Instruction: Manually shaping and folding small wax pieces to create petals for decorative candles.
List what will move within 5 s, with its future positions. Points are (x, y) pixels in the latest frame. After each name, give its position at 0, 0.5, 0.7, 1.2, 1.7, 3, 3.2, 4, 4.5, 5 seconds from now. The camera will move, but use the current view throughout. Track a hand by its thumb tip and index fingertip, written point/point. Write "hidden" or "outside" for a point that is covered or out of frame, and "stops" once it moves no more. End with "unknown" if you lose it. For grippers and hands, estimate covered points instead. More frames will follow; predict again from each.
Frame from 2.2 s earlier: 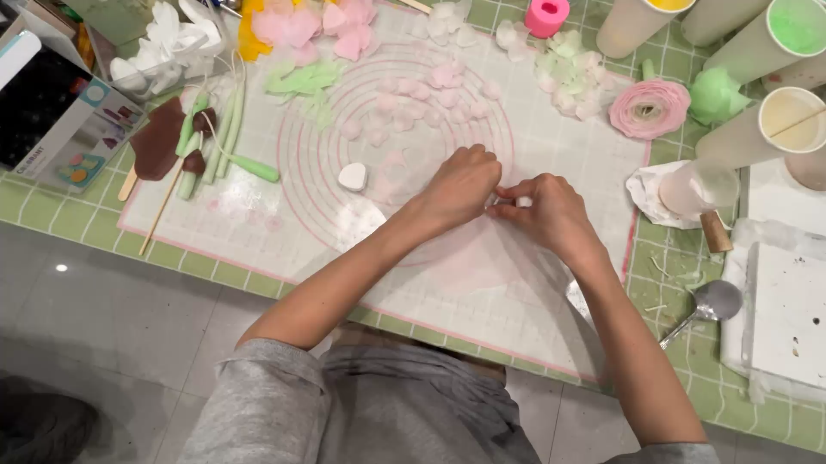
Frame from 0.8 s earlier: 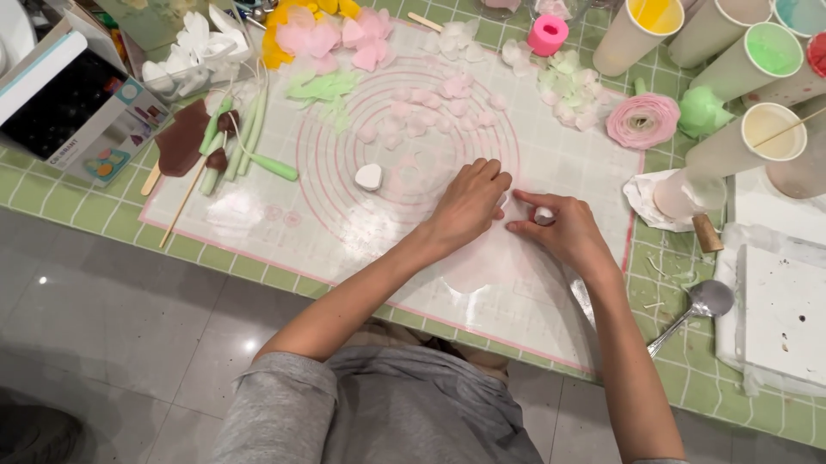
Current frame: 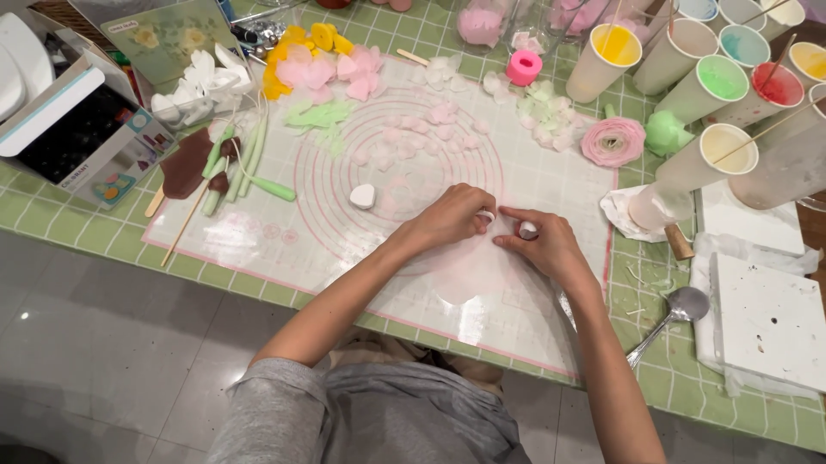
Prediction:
white petal-shaped outline cutter: (485, 217) (487, 202) (486, 203) (456, 205) hidden (415, 189) stops
white convex petal mold half: (363, 196) (363, 196) (363, 196) (363, 196) (363, 196) (363, 196) (363, 196) (475, 204) (484, 203) (481, 210)
white concave petal mold half: (528, 229) (532, 225) (529, 226) (509, 218) (521, 212) (484, 211) (480, 210) (482, 216) stops
thin pale pink wax petal: hidden (488, 203) (488, 204) (470, 208) (488, 206) (482, 207) (478, 208) hidden hidden hidden
left hand: (480, 225)/(487, 217) (493, 204)/(499, 199) (489, 207)/(493, 201) (465, 204)/(463, 193) (418, 192)/(423, 182) (480, 204)/(470, 199) (474, 201)/(467, 194) (473, 229)/(487, 177) (474, 221)/(493, 182) (475, 213)/(479, 203)
right hand: (497, 243)/(504, 210) (499, 224)/(504, 188) (497, 218)/(499, 195) (480, 211)/(476, 197) (495, 201)/(491, 204) (500, 203)/(476, 194) (495, 204)/(475, 191) (500, 202)/(477, 201) (490, 212)/(479, 200) (488, 216)/(481, 196)

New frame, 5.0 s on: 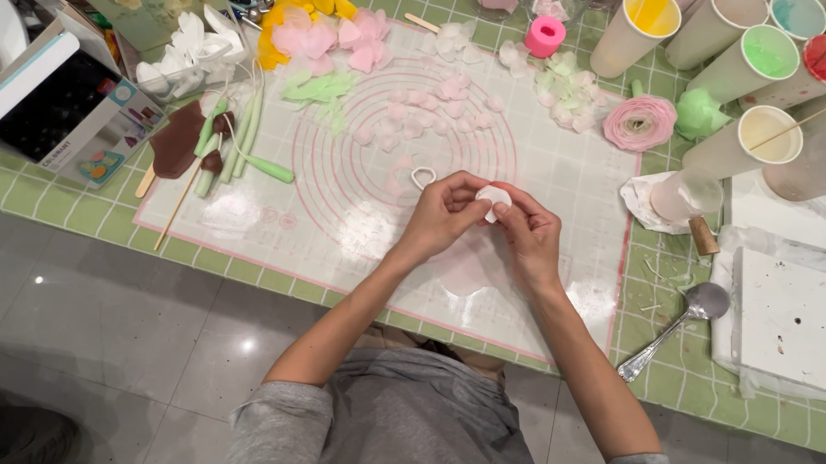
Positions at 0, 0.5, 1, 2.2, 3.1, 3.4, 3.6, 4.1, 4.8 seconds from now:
white petal-shaped outline cutter: (422, 178) (422, 178) (422, 178) (422, 178) (422, 178) (418, 174) (420, 170) (514, 190) (529, 186)
white convex petal mold half: (493, 200) (487, 200) (493, 196) (384, 179) stops
white concave petal mold half: (493, 210) (487, 211) (492, 205) (495, 199) (563, 167) (611, 185) (612, 204) (562, 201) (554, 189)
thin pale pink wax petal: hidden hidden hidden (495, 196) (404, 136) hidden hidden hidden hidden
left hand: (486, 202)/(491, 191) (485, 198)/(486, 195) (490, 204)/(489, 190) (396, 193)/(380, 171) (404, 138)/(394, 135) (423, 180)/(420, 156) (421, 181)/(424, 159) (510, 203)/(521, 170) (524, 197)/(513, 184)
right hand: (500, 206)/(493, 184) (497, 206)/(488, 184) (502, 201)/(492, 181) (515, 196)/(488, 178) (588, 166)/(569, 144) (638, 173)/(612, 167) (616, 189)/(608, 190) (532, 203)/(536, 181) (528, 197)/(531, 187)

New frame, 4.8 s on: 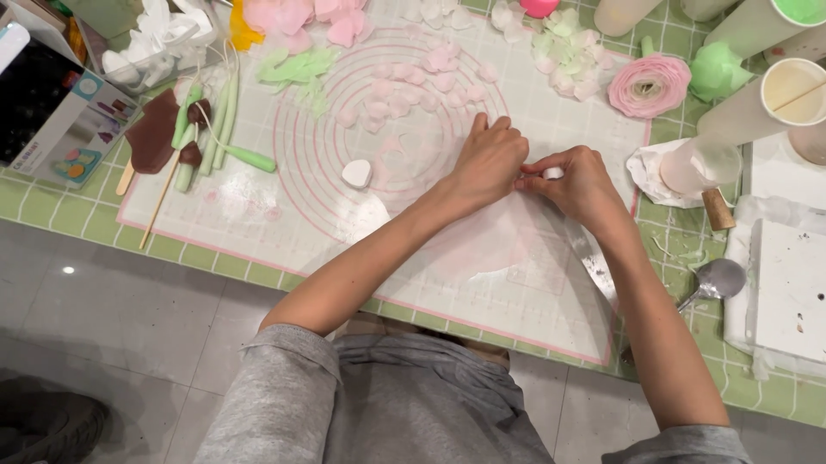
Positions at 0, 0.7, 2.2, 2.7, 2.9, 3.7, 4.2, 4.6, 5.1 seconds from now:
white petal-shaped outline cutter: (521, 175) (517, 173) hidden (518, 176) (517, 176) (495, 147) (487, 157) (489, 148) (457, 170)
white concave petal mold half: (552, 173) (558, 172) (559, 188) (560, 187) (561, 188) (545, 167) (535, 168) (543, 167) (565, 167)
thin pale pink wax petal: hidden hidden hidden hidden hidden (496, 146) (493, 156) (504, 151) (531, 130)
left hand: (520, 182)/(508, 169) (514, 177)/(508, 163) (507, 185)/(526, 166) (506, 177)/(510, 175) (507, 176)/(508, 172) (492, 143)/(506, 131) (487, 155)/(496, 147) (486, 149)/(491, 139) (454, 156)/(469, 143)
right hand: (524, 182)/(527, 171) (525, 182)/(527, 167) (524, 204)/(534, 170) (524, 201)/(533, 169) (524, 200)/(533, 169) (507, 159)/(506, 131) (501, 158)/(494, 143) (510, 160)/(503, 163) (540, 146)/(532, 139)

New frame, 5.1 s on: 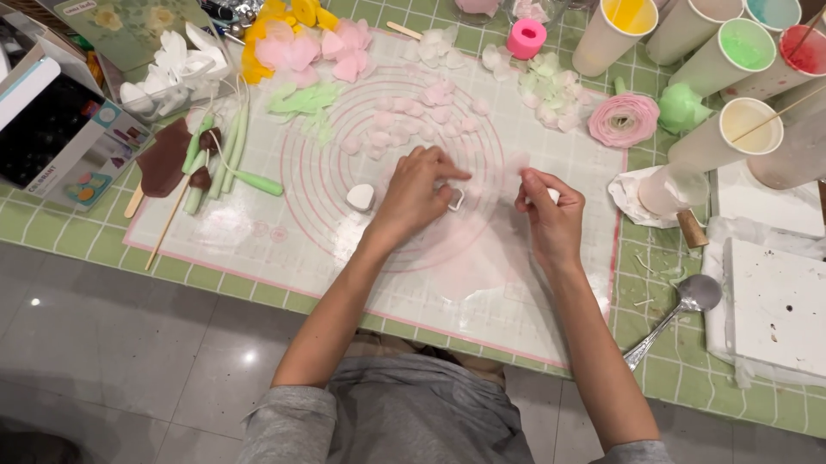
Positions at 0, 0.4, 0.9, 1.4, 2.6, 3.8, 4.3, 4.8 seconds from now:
white convex petal mold half: (360, 196) (360, 196) (360, 196) (360, 196) (360, 196) (360, 196) (367, 191) (497, 195)
white concave petal mold half: (552, 196) (534, 199) (585, 208) (594, 211) (687, 172) (487, 193) (502, 189) (505, 202)
thin pale pink wax petal: (520, 164) (505, 175) (487, 168) (498, 178) (523, 178) (487, 189) (502, 187) hidden
left hand: (452, 187)/(465, 175) (498, 175)/(496, 177) (479, 171)/(477, 174) (492, 178)/(489, 183) (513, 179)/(514, 178) (478, 185)/(471, 179) (377, 208)/(375, 181) (491, 212)/(501, 181)
right hand: (529, 177)/(521, 172) (502, 191)/(498, 190) (556, 203)/(558, 201) (565, 217)/(570, 215) (696, 158)/(685, 155) (503, 181)/(478, 180) (529, 181)/(500, 180) (525, 184)/(497, 186)

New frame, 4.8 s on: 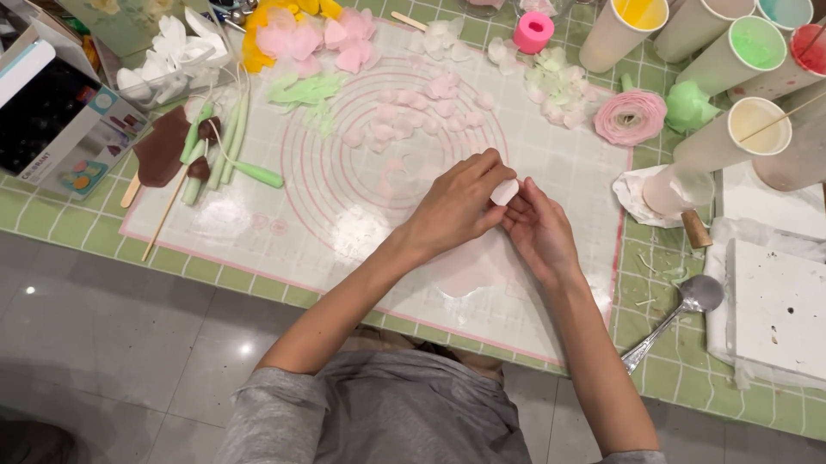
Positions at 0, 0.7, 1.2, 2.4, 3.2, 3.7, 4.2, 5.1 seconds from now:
white convex petal mold half: (505, 192) (516, 197) (508, 204) (508, 202) (511, 197) (376, 188) (353, 199) (353, 199)
white concave petal mold half: (511, 198) (514, 207) (507, 214) (507, 213) (515, 206) (506, 200) (499, 206) (590, 224)
thin pale pink wax petal: hidden hidden hidden hidden hidden (506, 197) (490, 205) (421, 95)
left hand: (498, 210)/(509, 178) (501, 197)/(513, 176) (502, 205)/(505, 192) (503, 206)/(505, 191) (506, 223)/(517, 180) (392, 208)/(378, 181) (489, 221)/(482, 201) (414, 87)/(407, 86)
right hand: (532, 181)/(504, 183) (521, 198)/(511, 177) (511, 206)/(503, 184) (516, 204)/(501, 185) (522, 198)/(507, 180) (528, 202)/(502, 177) (514, 207)/(496, 194) (613, 217)/(587, 200)

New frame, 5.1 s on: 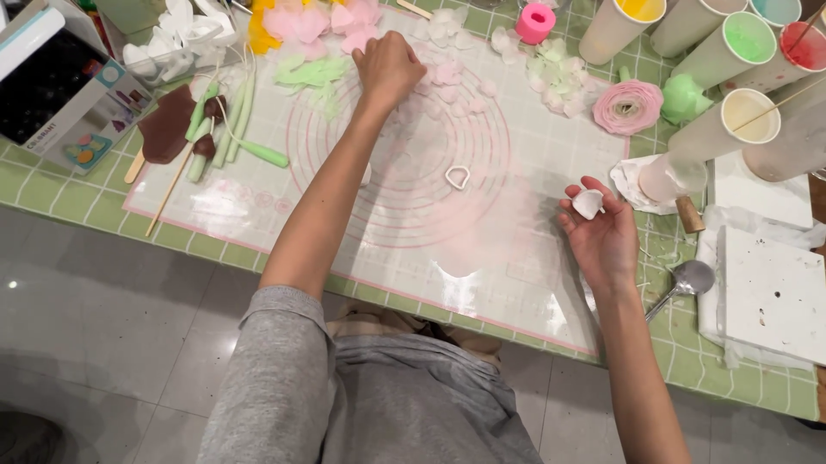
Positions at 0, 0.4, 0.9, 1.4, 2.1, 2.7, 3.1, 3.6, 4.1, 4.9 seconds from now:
white petal-shaped outline cutter: (457, 177) (457, 177) (432, 205) (437, 229) (439, 224) (439, 220) (437, 224) (440, 227) (437, 230) (438, 201)
white concave petal mold half: (589, 204) (588, 207) (570, 223) (484, 237) (478, 227) (480, 222) (495, 228) (489, 236) stops
left hand: (418, 67)/(411, 66) (452, 139)/(451, 128) (442, 226)/(438, 200) (445, 251)/(444, 220) (429, 234)/(432, 235) (431, 230)/(434, 230) (443, 240)/(441, 209) (447, 245)/(442, 229) (440, 250)/(451, 211) (440, 209)/(447, 200)
right hand: (610, 196)/(586, 181) (608, 188)/(590, 193) (546, 211)/(542, 207) (458, 241)/(452, 219) (453, 243)/(449, 228) (453, 237)/(450, 223) (462, 246)/(460, 209) (453, 257)/(454, 217) (454, 258)/(453, 218) (452, 247)/(453, 201)

